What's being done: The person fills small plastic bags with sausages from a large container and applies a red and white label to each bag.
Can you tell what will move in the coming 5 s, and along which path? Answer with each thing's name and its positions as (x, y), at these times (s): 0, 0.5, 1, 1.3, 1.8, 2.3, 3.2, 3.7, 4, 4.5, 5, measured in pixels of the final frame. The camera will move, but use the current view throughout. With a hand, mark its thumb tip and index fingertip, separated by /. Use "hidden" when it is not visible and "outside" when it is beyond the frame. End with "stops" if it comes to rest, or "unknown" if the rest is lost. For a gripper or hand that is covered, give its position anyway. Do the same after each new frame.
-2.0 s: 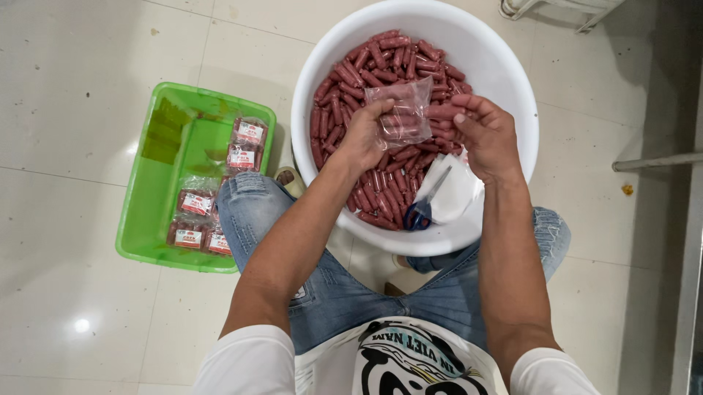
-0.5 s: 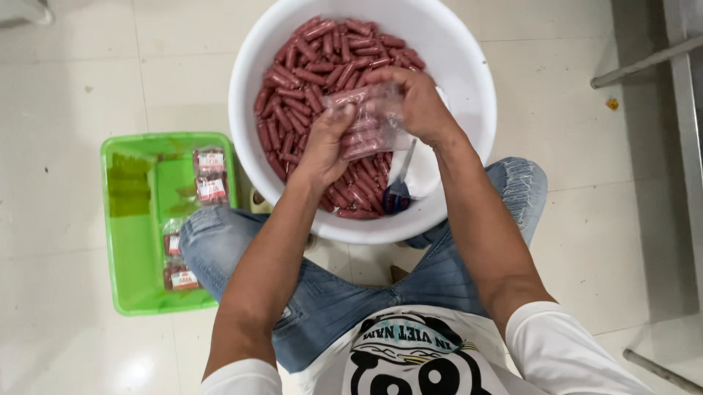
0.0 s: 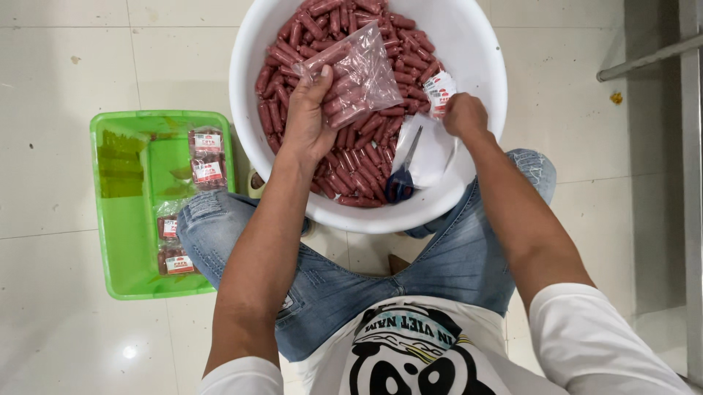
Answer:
clear plastic sausage bag: (349, 77) (344, 73) (362, 86) (362, 95) (382, 108) (372, 109) (379, 119) (322, 175) (134, 168) (179, 229) (177, 230)
red and white label: (443, 101) (445, 92) (452, 77) (448, 82) (417, 90) (388, 102) (369, 146) (326, 192) (145, 174) hidden hidden
left hand: (333, 69)/(333, 72) (323, 58)/(322, 59) (342, 70)/(345, 69) (344, 77)/(351, 77) (355, 78)/(369, 84) (372, 83)/(369, 85) (338, 128)/(335, 114) (312, 177)/(311, 161) (124, 165)/(131, 159) (176, 220)/(179, 216) (152, 153)/(139, 146)
right hand: (453, 117)/(447, 116) (444, 104)/(453, 100) (441, 77)/(444, 78) (439, 91)/(442, 92) (418, 92)/(422, 96) (388, 104)/(392, 104) (405, 102)/(413, 110) (320, 159)/(325, 145) (363, 107)/(364, 104) (428, 147)/(431, 145) (422, 141)/(439, 123)

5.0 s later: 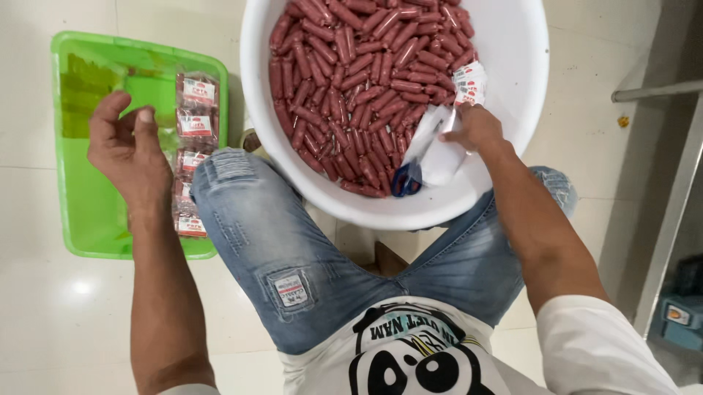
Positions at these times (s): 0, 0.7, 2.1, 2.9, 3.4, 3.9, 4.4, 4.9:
clear plastic sausage bag: (442, 143) (437, 162) (434, 148) (420, 159) (413, 179) (415, 167) (415, 165) (408, 182)
left hand: (143, 111)/(126, 99) (428, 132)/(429, 128) (429, 115)/(435, 114) (429, 110)/(432, 123) (435, 131)/(426, 139) (433, 134)/(439, 112) (427, 118)/(424, 137) (418, 125)/(433, 134)
right hand: (439, 138)/(459, 122) (458, 146)/(462, 124) (452, 131)/(454, 127) (465, 116)/(462, 114) (436, 158)/(432, 164) (423, 139)/(423, 130) (437, 129)/(437, 129) (407, 135)/(404, 135)

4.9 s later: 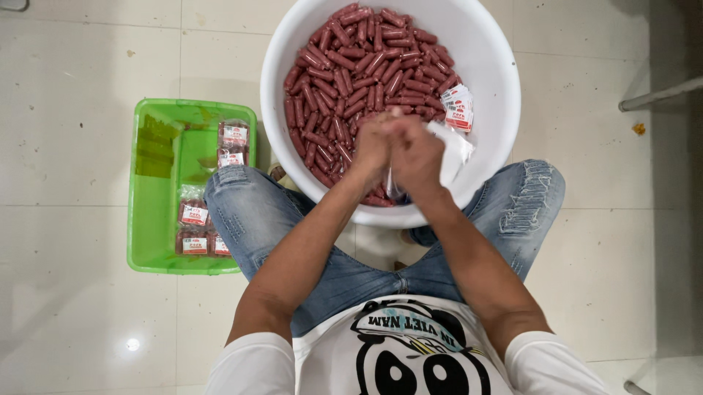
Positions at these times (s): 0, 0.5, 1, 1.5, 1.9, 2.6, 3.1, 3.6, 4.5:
clear plastic sausage bag: (393, 170) (405, 152) (409, 164) (407, 131) (412, 129) (400, 104) (411, 120) (406, 113) (322, 42)
left hand: (396, 122)/(410, 128) (400, 119)/(404, 114) (415, 131)/(415, 136) (404, 121)/(403, 123) (402, 122)/(398, 128) (392, 122)/(384, 97) (389, 87)/(395, 89) (394, 108)/(395, 85) (273, 25)/(288, 14)
right hand: (384, 127)/(384, 130) (436, 105)/(457, 78) (413, 147)/(415, 149) (404, 135)/(412, 114) (420, 119)/(421, 117) (410, 103)/(417, 97) (400, 103)/(411, 95) (392, 108)/(396, 95) (310, 144)/(332, 114)

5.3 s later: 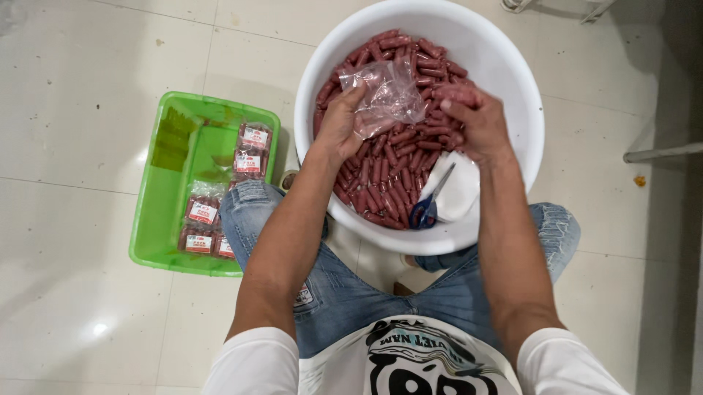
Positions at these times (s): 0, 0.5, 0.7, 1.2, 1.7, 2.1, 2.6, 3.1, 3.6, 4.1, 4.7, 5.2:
clear plastic sausage bag: (384, 97) (399, 108) (398, 110) (393, 100) (405, 107) (407, 119) (398, 108) (396, 89) (384, 80) (398, 89) (418, 115) (421, 114)
handful of red sausages: (459, 98) (462, 94) (441, 90) (450, 100) (435, 101) (420, 111) (405, 102) (390, 93) (373, 87) (387, 93) (411, 118) (408, 120)
handful of red sausages: hidden hidden hidden hidden hidden hidden hidden hidden hidden (386, 165) (460, 91) (451, 100)
left hand: (365, 78)/(375, 81) (386, 92)/(401, 93) (387, 92)/(411, 91) (370, 78)/(391, 82) (384, 91)/(399, 96) (393, 88)/(415, 93) (383, 82)/(403, 92) (367, 71)/(387, 80) (371, 73)/(369, 66) (375, 81)/(391, 75) (397, 92)/(419, 100) (403, 100)/(410, 105)
right hand: (442, 100)/(447, 89) (472, 76)/(477, 48) (450, 75)/(447, 39) (429, 111)/(440, 82) (434, 111)/(426, 88) (427, 107)/(418, 92) (401, 101)/(409, 74) (403, 60)/(402, 54) (333, 166)/(332, 157) (377, 146)/(380, 150) (444, 101)/(454, 89) (456, 110)/(454, 92)

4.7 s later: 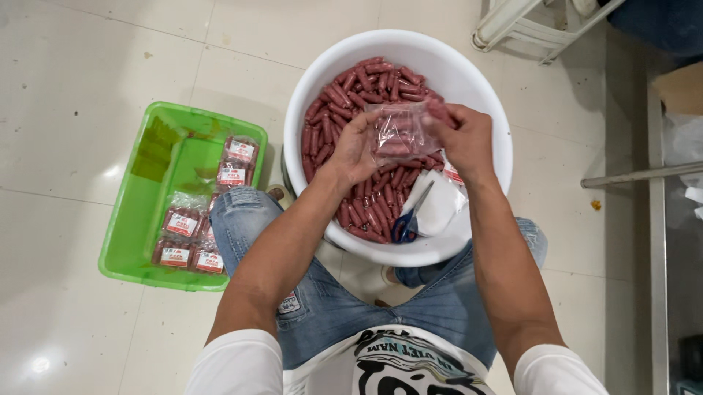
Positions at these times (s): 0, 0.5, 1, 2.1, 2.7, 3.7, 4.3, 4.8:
clear plastic sausage bag: (402, 132) (402, 130) (387, 122) (396, 95) (399, 104) (404, 161) (414, 198) (388, 214)
red and white label: hidden hidden hidden (453, 154) (465, 140) (407, 166) (416, 218) (393, 242)
handful of red sausages: (395, 134) (393, 135) (380, 129) (385, 104) (386, 110) hidden hidden hidden
handful of red sausages: (439, 112) (431, 119) (405, 111) hidden hidden hidden hidden hidden
left hand: (383, 110)/(402, 118) (388, 116)/(395, 122) (364, 88)/(387, 108) (366, 84)/(383, 84) (366, 83)/(389, 92) (409, 152)/(405, 143) (404, 197)/(395, 184) (389, 222)/(385, 196)
right hand: (425, 120)/(433, 111) (435, 128)/(433, 113) (391, 112)/(395, 108) (455, 178)/(457, 170) (478, 146)/(477, 143) (410, 158)/(411, 159) (433, 196)/(435, 203) (395, 199)/(398, 196)

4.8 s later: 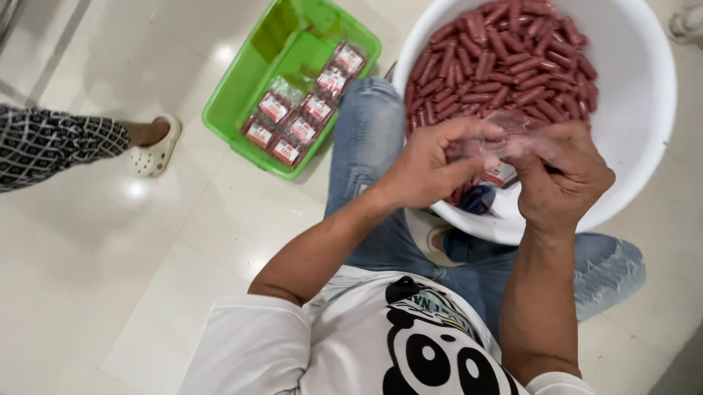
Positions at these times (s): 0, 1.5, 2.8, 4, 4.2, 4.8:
clear plastic sausage bag: (500, 148) (304, 76) stops
red and white label: (500, 171) hidden (297, 81) stops
clear plastic bag: hidden hidden (551, 170) (514, 165) (507, 176) (495, 180)
left hand: (493, 162)/(500, 134) (298, 79)/(298, 48) (482, 155)/(493, 138) (515, 135)/(519, 137) (518, 159)/(526, 129) (501, 164)/(506, 160)
right hand: (511, 141)/(515, 140) (574, 200)/(582, 201) (563, 184)/(567, 172) (544, 155)/(546, 146) (532, 155)/(534, 150) (511, 177)/(511, 163)

